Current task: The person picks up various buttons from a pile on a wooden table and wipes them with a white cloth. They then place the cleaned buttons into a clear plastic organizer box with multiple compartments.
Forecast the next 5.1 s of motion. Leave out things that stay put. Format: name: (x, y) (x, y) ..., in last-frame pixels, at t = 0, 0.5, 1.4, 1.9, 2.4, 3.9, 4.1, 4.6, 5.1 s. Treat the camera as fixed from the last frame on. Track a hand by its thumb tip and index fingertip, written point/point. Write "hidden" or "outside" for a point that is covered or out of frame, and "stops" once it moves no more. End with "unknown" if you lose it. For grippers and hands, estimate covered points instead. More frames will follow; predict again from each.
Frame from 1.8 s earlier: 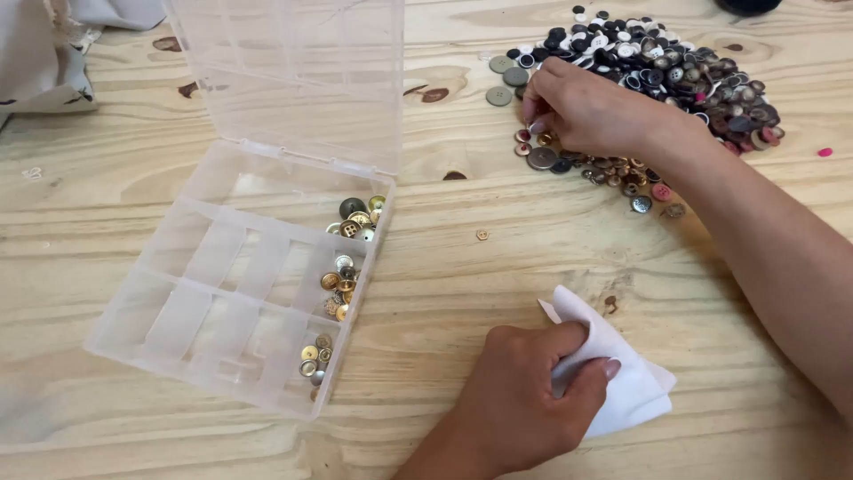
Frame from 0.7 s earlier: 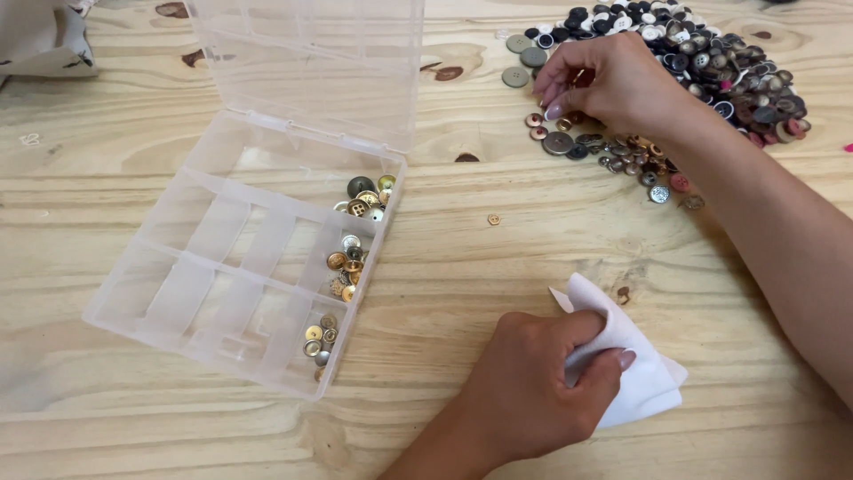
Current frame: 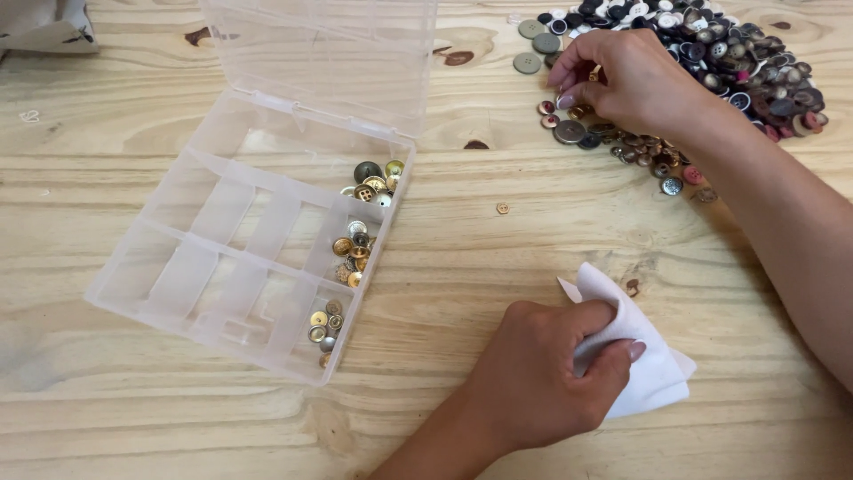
white cloth: (636, 352) (636, 351) (636, 350) (633, 349) (633, 348) (631, 347) (631, 345) (605, 326) (575, 322)
small gold button: hidden hidden hidden hidden hidden hidden hidden (600, 92) (572, 273)
left hand: (632, 347)/(577, 364) (631, 348)/(580, 364) (632, 351)/(586, 363) (630, 349)/(583, 365) (632, 349)/(584, 362) (630, 349)/(583, 362) (631, 347)/(583, 363) (589, 290)/(564, 327) (546, 253)/(542, 290)
right hand: (570, 90)/(557, 85) (566, 95)/(558, 86) (574, 99)/(568, 100) (593, 89)/(548, 79) (590, 101)/(562, 101) (582, 90)/(574, 91) (583, 93)/(573, 91) (604, 97)/(608, 84) (611, 316)/(587, 283)

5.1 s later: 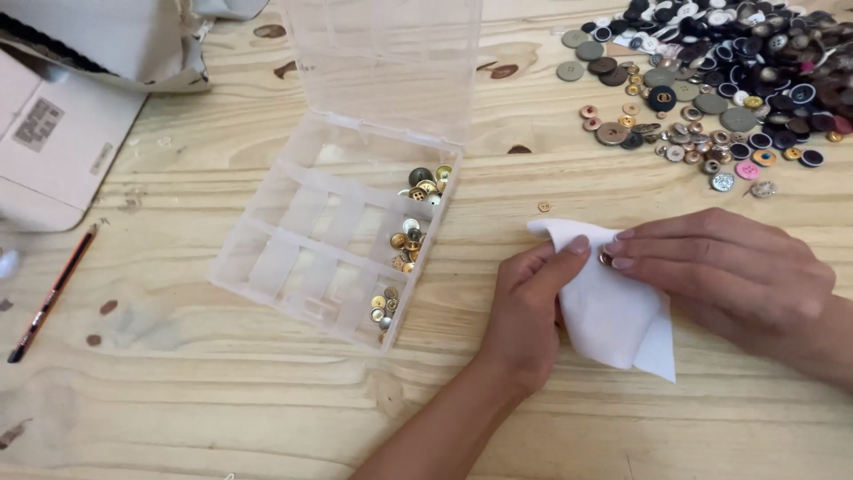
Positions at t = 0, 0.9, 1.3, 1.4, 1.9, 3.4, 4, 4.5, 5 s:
left hand: (586, 242)/(581, 275) (600, 258)/(604, 260) (611, 265)/(596, 296) (603, 265)/(594, 292) (610, 266)/(566, 305) (600, 263)/(562, 300) (610, 273)/(582, 304) (600, 279)/(610, 284) (597, 274)/(598, 295)
right hand: (643, 294)/(621, 265) (635, 267)/(622, 250) (637, 268)/(643, 256) (637, 274)/(639, 267) (640, 272)/(646, 260) (636, 277)/(648, 262) (644, 268)/(661, 260) (643, 276)/(648, 274) (634, 273)/(637, 271)

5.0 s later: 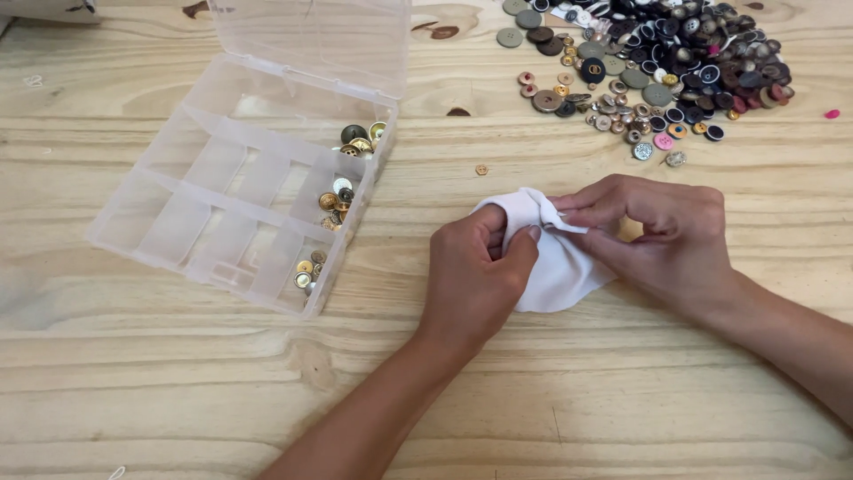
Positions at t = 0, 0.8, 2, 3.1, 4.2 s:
white cloth: (553, 253) (571, 250) (569, 240) (555, 245) (556, 257)
left hand: (530, 233)/(531, 253) (534, 238)/(526, 262) (556, 226)/(551, 229) (559, 223)/(556, 218) (537, 224)/(532, 250)
right hand: (564, 230)/(567, 227) (578, 206)/(597, 195) (650, 229)/(674, 177) (583, 238)/(597, 193) (571, 225)/(572, 209)

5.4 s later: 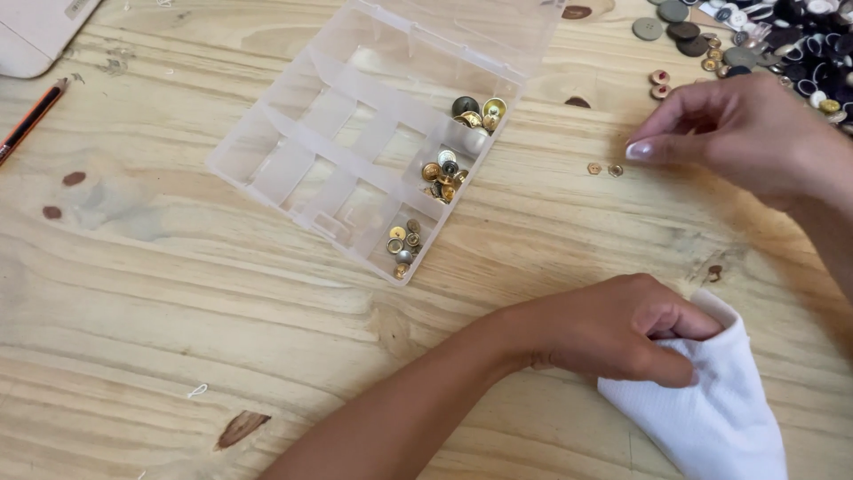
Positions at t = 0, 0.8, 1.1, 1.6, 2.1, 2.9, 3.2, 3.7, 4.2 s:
white cloth: (706, 397) (708, 346) (709, 344) (709, 343) (708, 341) (712, 339) (708, 340) (710, 338) (688, 308)
shiny gold two-hole button: hidden hidden hidden hidden hidden hidden hidden (714, 110) (742, 279)
left hand: (687, 377)/(706, 390) (675, 350)/(719, 325) (675, 346)/(719, 319) (675, 345)/(716, 321) (673, 343)/(709, 325) (679, 341)/(708, 325) (676, 341)/(710, 323) (678, 338)/(712, 316) (679, 253)/(691, 266)
right hand: (630, 152)/(637, 146) (838, 55)/(769, 37) (749, 82)/(737, 56) (791, 72)/(745, 62) (799, 86)/(767, 76) (749, 79)/(729, 74) (711, 98)/(698, 90) (734, 103)/(730, 90) (800, 329)/(762, 278)

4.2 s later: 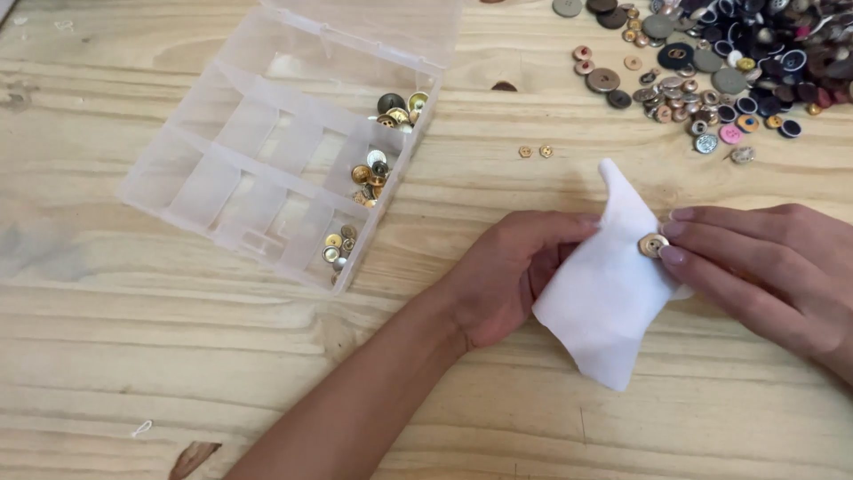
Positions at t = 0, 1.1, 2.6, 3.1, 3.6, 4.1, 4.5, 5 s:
white cloth: (609, 280) (615, 287) (634, 285) (640, 289) (640, 276) (624, 282) stops
shiny gold two-hole button: (653, 245) hidden (634, 229) (644, 224) hidden hidden hidden hidden
left hand: (595, 227)/(609, 238) (619, 244)/(626, 244) (614, 239)/(589, 274) (607, 264)/(640, 257) (624, 241)/(643, 213) (629, 239)/(630, 233) (621, 230)/(618, 243) (624, 240)/(625, 238)
right hand: (710, 287)/(668, 243) (682, 242)/(661, 258) (644, 240)/(650, 213) (645, 235)/(659, 210) (645, 243)/(650, 234) (720, 232)/(707, 262) (701, 245)/(660, 244) (679, 253)/(647, 251)

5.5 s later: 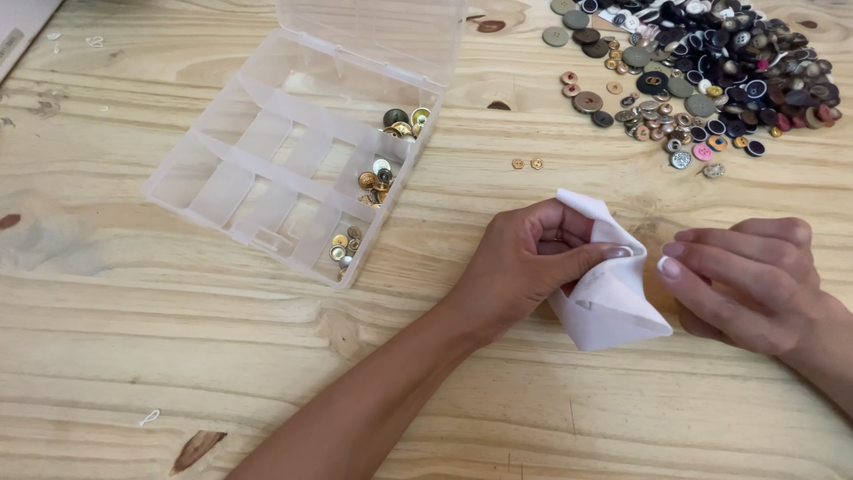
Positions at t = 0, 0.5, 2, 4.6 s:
white cloth: (606, 280) (600, 283) (610, 341) (615, 339)
shiny gold two-hole button: hidden hidden (421, 180) (390, 186)
left hand: (614, 252)/(608, 245) (613, 263)/(623, 250) (624, 288)/(641, 295) (615, 294)/(641, 276)
right hand: (678, 278)/(665, 265) (642, 269)/(642, 258) (386, 175)/(390, 184) (564, 155)/(557, 140)

